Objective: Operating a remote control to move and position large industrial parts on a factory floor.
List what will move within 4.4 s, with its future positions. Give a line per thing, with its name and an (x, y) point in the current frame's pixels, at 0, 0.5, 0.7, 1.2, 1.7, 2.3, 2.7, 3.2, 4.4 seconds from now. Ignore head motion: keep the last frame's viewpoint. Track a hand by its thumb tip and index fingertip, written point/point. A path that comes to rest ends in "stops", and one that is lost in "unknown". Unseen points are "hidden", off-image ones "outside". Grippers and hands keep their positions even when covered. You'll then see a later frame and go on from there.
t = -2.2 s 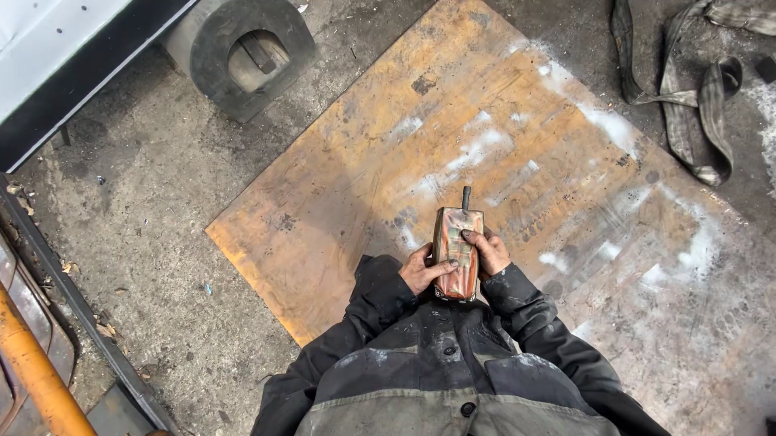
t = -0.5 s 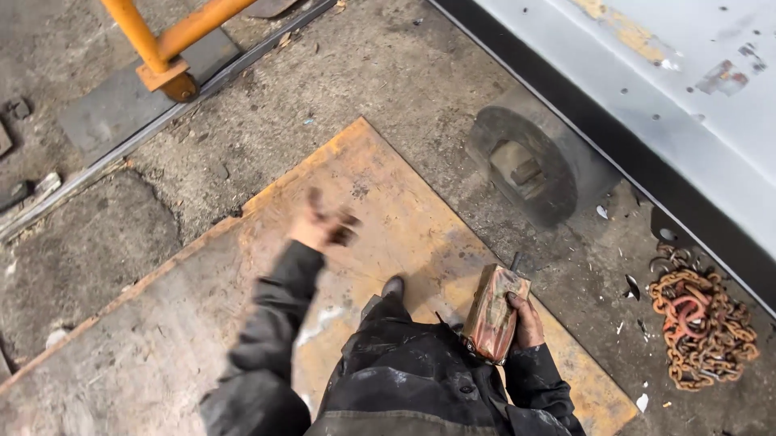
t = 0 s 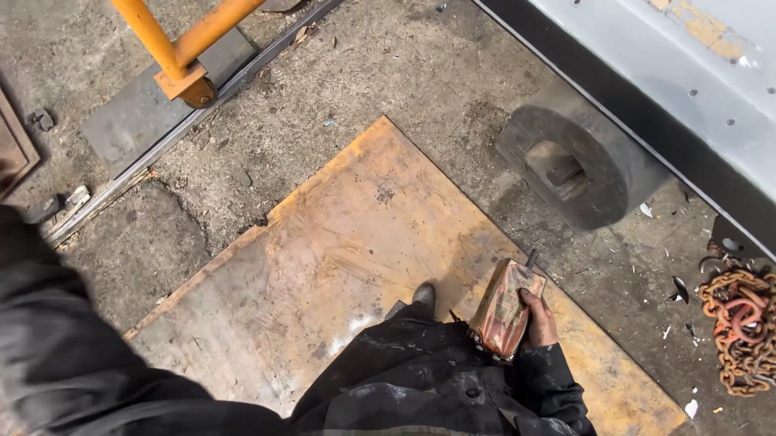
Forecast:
orange remote control with antenna: (506, 309) (605, 284) (649, 300) outside outside outside outside outside outside
left hand: (45, 131)/(19, 120) (623, 269)/(618, 239) (669, 288)/(660, 271) outside outside outside outside outside outside
right hand: (528, 297)/(524, 291) (629, 281)/(633, 280) (676, 300)/(682, 299) outside outside outside outside outside outside

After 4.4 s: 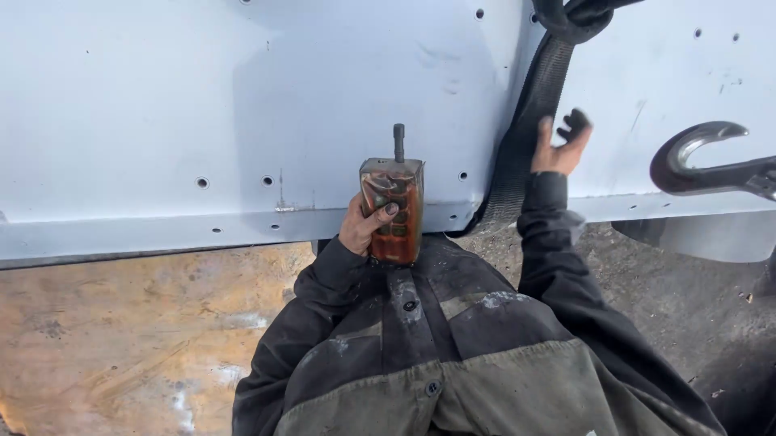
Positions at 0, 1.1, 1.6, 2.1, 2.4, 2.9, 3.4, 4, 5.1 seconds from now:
orange remote control with antenna: (393, 212) (367, 211) (376, 201) (393, 232) (405, 264) (423, 320) outside outside outside
black lifting sling: (533, 115) (555, 62) (555, 77) (562, 93) outside stops
left hand: (394, 217)/(397, 199) (375, 228)/(360, 186) (383, 211)/(374, 182) (398, 251)/(386, 207) (410, 294)/(395, 256) (431, 347)/(416, 300) outside/(374, 410) outside outside
right hand: (548, 122)/(575, 114) (607, 4)/(605, 11) (532, 166)/(543, 166) (533, 96)/(548, 82) (438, 222)/(423, 214) (454, 286)/(434, 289) (403, 429)/(384, 423) outside outside

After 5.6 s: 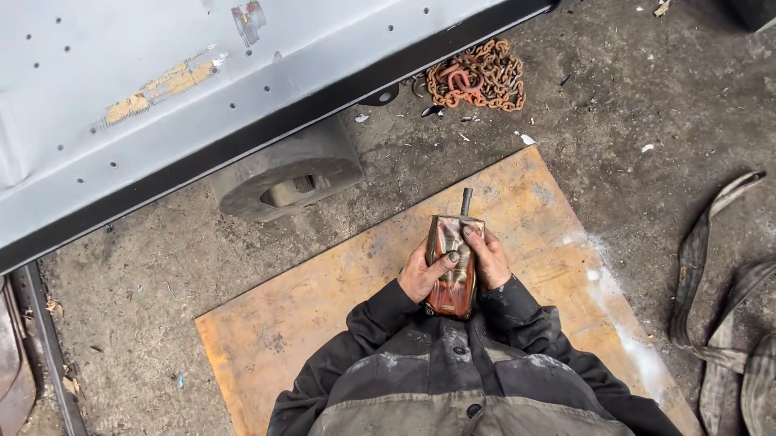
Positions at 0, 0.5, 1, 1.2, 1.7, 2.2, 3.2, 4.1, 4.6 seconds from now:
orange remote control with antenna: (455, 266) (460, 265) (471, 257) (467, 254) (463, 266) (475, 269) (472, 261) stops
left hand: (464, 253)/(457, 245) (472, 254)/(462, 241) (478, 253)/(467, 247) (471, 249)/(460, 245) (471, 257)/(461, 249) (490, 260)/(475, 257) (484, 256)/(471, 246) (484, 257)/(473, 251) (481, 256)/(468, 253)
right hand: (468, 232)/(465, 231) (468, 227)/(466, 229) (474, 217)/(472, 218) (469, 211)/(468, 213) (461, 227)/(461, 224) (481, 231)/(478, 230) (474, 221)/(475, 222) stops

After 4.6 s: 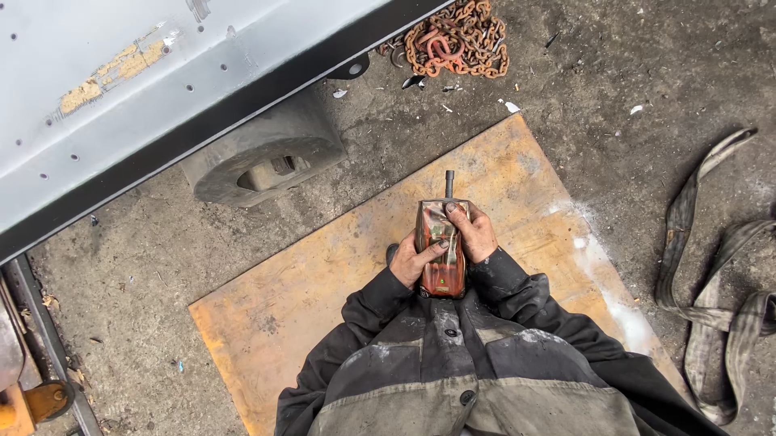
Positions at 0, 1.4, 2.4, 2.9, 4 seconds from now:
left hand: (455, 243)/(443, 240) (453, 242)/(444, 234) (451, 245)/(442, 237) (444, 244)/(438, 235) (439, 245)/(433, 240)
right hand: (450, 210)/(447, 211) (447, 211)/(445, 209) (442, 214)/(442, 211) (436, 214)/(438, 211) (432, 214)/(435, 214)

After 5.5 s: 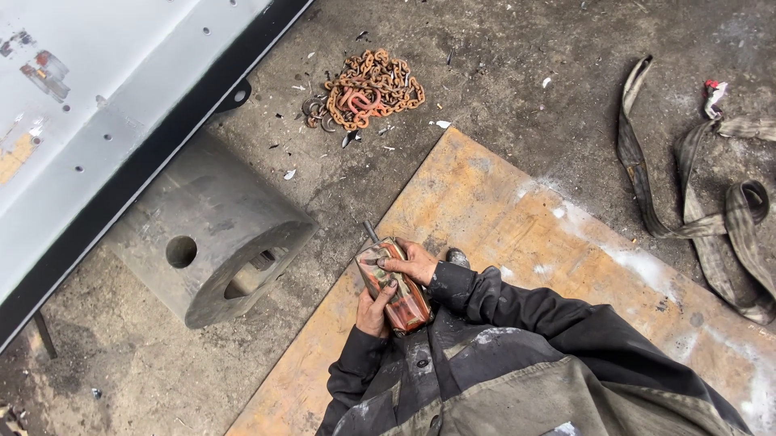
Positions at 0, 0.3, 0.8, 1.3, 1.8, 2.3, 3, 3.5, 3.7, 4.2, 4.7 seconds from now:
orange remote control with antenna: (394, 286) (403, 282) (408, 279) (407, 280) (409, 281) (411, 283) (412, 284) (415, 281) stops
left hand: (395, 281)/(391, 281) (406, 274)/(401, 277) (412, 272)/(405, 271) (408, 272)/(403, 273) (412, 273)/(407, 276) (414, 275)/(409, 278) (413, 276)/(409, 277) (418, 275)/(412, 276) (418, 274)/(412, 274) (420, 272)/(413, 272) (424, 271)/(416, 270)
right hand: (376, 269)/(380, 252) (387, 264)/(387, 248) (394, 262)/(390, 249) (388, 265)/(387, 254) (393, 264)/(395, 256) (397, 265)/(398, 256) (397, 265)/(399, 257) (399, 262)/(399, 253) (400, 261)/(400, 252) stops

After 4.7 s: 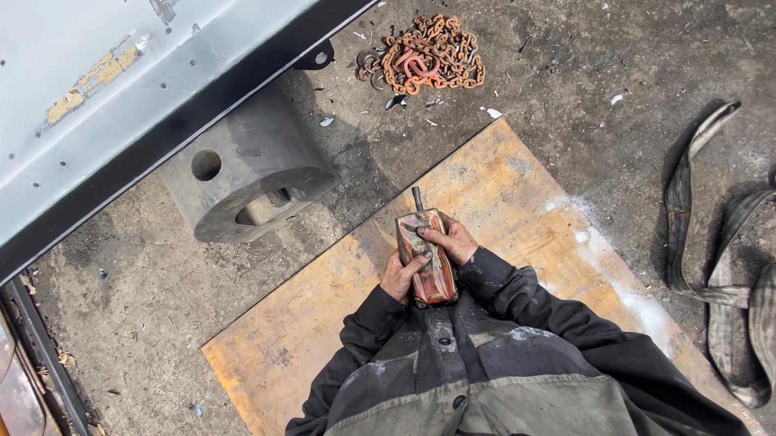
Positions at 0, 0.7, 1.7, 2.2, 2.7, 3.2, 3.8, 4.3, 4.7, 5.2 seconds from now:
orange remote control with antenna: (427, 257) (430, 251) (441, 243) (443, 244) (446, 247) (444, 251) (439, 251) (441, 252) (439, 259) (443, 280)
left hand: (435, 252)/(427, 249) (437, 247)/(431, 243) (443, 243)/(440, 239) (443, 243)/(441, 239) (448, 247)/(445, 246) (450, 250)/(446, 247) (446, 251)/(441, 246) (450, 261)/(441, 251) (449, 265)/(440, 257) (458, 295)/(446, 280)
right hand: (419, 234)/(421, 223) (432, 218)/(430, 214) (442, 209)/(440, 206) (446, 210)/(445, 207) (447, 215)/(446, 213) (444, 217)/(443, 215) (439, 217)/(440, 213) (443, 218)/(443, 216) (438, 224)/(437, 223) (446, 244)/(445, 240)

